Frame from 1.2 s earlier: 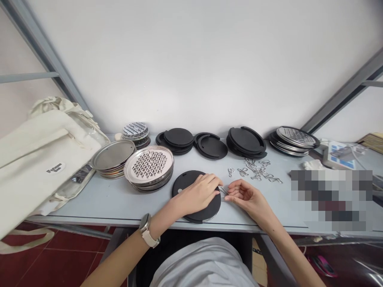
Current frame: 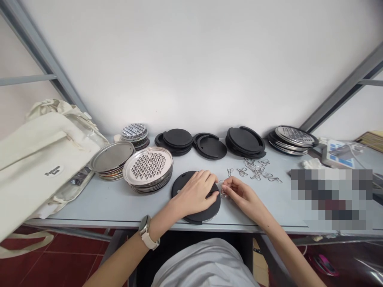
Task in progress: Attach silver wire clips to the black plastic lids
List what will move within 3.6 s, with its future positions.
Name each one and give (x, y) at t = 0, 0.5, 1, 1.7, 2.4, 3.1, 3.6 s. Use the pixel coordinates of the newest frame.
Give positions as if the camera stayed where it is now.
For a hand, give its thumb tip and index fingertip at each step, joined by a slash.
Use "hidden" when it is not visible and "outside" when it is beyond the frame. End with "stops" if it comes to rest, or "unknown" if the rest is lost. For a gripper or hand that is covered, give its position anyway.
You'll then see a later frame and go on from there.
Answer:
right hand: (223, 186)/(223, 190) (220, 187)/(217, 185) (220, 188)/(218, 187) (220, 188)/(224, 192) (221, 189)/(221, 182) stops

